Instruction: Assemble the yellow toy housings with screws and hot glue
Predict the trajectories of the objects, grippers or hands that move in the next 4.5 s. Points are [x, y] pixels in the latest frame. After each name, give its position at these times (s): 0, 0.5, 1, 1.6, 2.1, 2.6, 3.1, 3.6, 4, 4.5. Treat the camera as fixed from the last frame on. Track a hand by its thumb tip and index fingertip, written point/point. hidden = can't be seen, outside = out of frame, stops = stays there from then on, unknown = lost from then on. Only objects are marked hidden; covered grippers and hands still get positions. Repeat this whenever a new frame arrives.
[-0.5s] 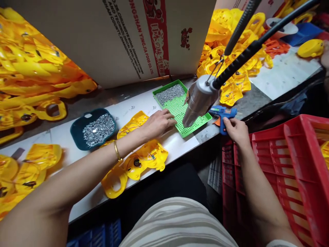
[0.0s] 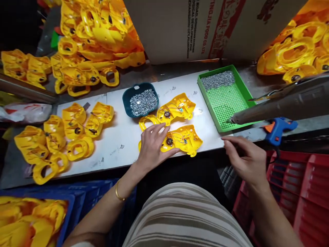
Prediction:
yellow toy housing half: [174, 141] [168, 144] [172, 143] [174, 143] [174, 144] [173, 146] [174, 151] [171, 151] [173, 144] [173, 144]
left hand: [178, 148]/[170, 127] [172, 144]/[161, 126] [186, 136]/[189, 132] [193, 135]/[193, 137] [196, 137]/[194, 140] [194, 140]/[194, 143] [191, 143]/[191, 131] [194, 142]/[194, 133] [174, 120]/[173, 115] [160, 121]/[162, 118]
right hand: [225, 144]/[223, 140] [167, 130]/[169, 129] [201, 132]/[200, 132] [206, 134]/[202, 129] [201, 142]/[198, 136] [195, 138]/[192, 138] [193, 140]/[190, 140] [193, 139]/[191, 140] [197, 130]/[194, 128] [161, 110]/[162, 111]

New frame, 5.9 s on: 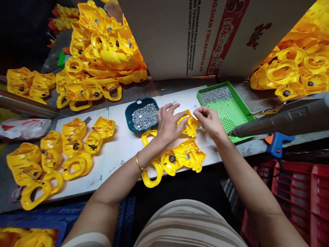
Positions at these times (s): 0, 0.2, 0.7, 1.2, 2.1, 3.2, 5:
yellow toy housing half: [176, 159] [176, 159] [176, 159] [176, 159] [176, 159] [177, 172] hidden
yellow toy housing half: [174, 128] [175, 127] [175, 128] [174, 130] [173, 128] [176, 163] hidden
left hand: [186, 118]/[186, 116] [192, 116]/[191, 118] [190, 120]/[189, 123] [191, 121]/[191, 125] [188, 121]/[183, 118] [172, 176]/[170, 157] [235, 225]/[224, 203]
right hand: [193, 112]/[195, 114] [194, 112]/[195, 115] [197, 120]/[193, 117] [196, 122]/[191, 118] [190, 115]/[183, 109] [198, 148]/[193, 139] unknown

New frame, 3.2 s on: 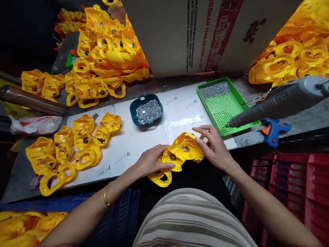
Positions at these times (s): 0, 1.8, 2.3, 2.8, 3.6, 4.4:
yellow toy housing half with wires: [84, 137] [84, 137] [84, 137] [87, 139] [99, 147] [171, 134]
yellow toy housing half with wires and tab: [102, 135] [102, 135] [102, 135] [107, 135] [123, 138] [198, 133]
left hand: [173, 165]/[171, 149] [231, 205]/[222, 189] [162, 161]/[165, 154] [92, 153]/[78, 148] [118, 166]/[107, 156] [175, 150]/[171, 140]

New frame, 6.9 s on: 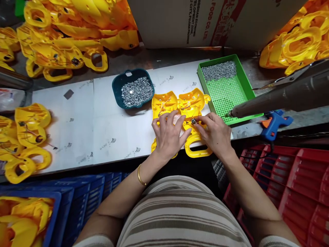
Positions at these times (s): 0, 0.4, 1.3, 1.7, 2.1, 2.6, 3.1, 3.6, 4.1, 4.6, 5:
left hand: [189, 129]/[185, 117] [188, 127]/[186, 118] [191, 124]/[187, 119] [191, 122]/[188, 118] [192, 122]/[188, 118] [188, 126]/[187, 117] [192, 142]/[185, 141] [190, 141]/[185, 141] [192, 141]/[187, 141] [161, 130]/[158, 122] [167, 128]/[167, 124]
right hand: [196, 123]/[196, 120] [194, 123]/[194, 121] [196, 122]/[195, 122] [196, 123]/[195, 122] [198, 125]/[196, 123] [203, 129]/[202, 129] [198, 130]/[199, 129] [198, 129]/[198, 130] [198, 140]/[195, 131] [172, 132]/[173, 126] [167, 125]/[169, 124]

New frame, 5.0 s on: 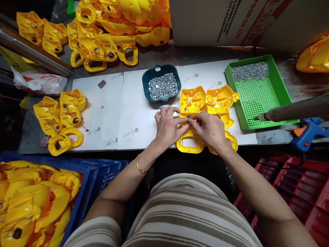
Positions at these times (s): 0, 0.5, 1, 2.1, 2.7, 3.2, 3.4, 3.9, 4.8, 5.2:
left hand: [188, 123]/[189, 120] [188, 115]/[187, 117] [184, 117]/[182, 112] [187, 125]/[184, 106] [186, 127]/[185, 106] [187, 124]/[184, 107] [198, 120]/[199, 114] [195, 121]/[191, 117] [187, 144]/[184, 141] [188, 145]/[184, 144]
right hand: [190, 120]/[191, 120] [193, 122]/[190, 116] [193, 119]/[193, 115] [192, 125]/[191, 122] [203, 119]/[201, 116] [207, 117]/[206, 118] [202, 119]/[203, 119] [200, 123]/[199, 121] [191, 132]/[191, 132] [195, 144]/[191, 135]

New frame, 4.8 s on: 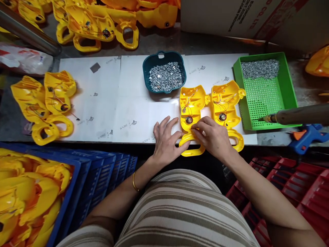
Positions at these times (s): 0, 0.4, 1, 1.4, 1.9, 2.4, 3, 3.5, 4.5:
yellow toy housing half with wires: [191, 119] [192, 121] [192, 123] [192, 122] [189, 122] [188, 124] [182, 130] stops
left hand: [187, 140]/[184, 137] [188, 141]/[184, 140] [189, 118]/[180, 111] [184, 112]/[181, 116] [184, 112]/[180, 111] [183, 112]/[182, 113] [184, 125]/[176, 125] [186, 114]/[190, 111] [186, 113]/[185, 112]
right hand: [193, 129]/[192, 129] [195, 141]/[192, 131] [198, 117]/[197, 113] [190, 113]/[195, 116] [189, 112]/[187, 112] [186, 113]/[188, 114] [193, 109]/[192, 110] [193, 111]/[189, 114] [192, 116]/[190, 113]

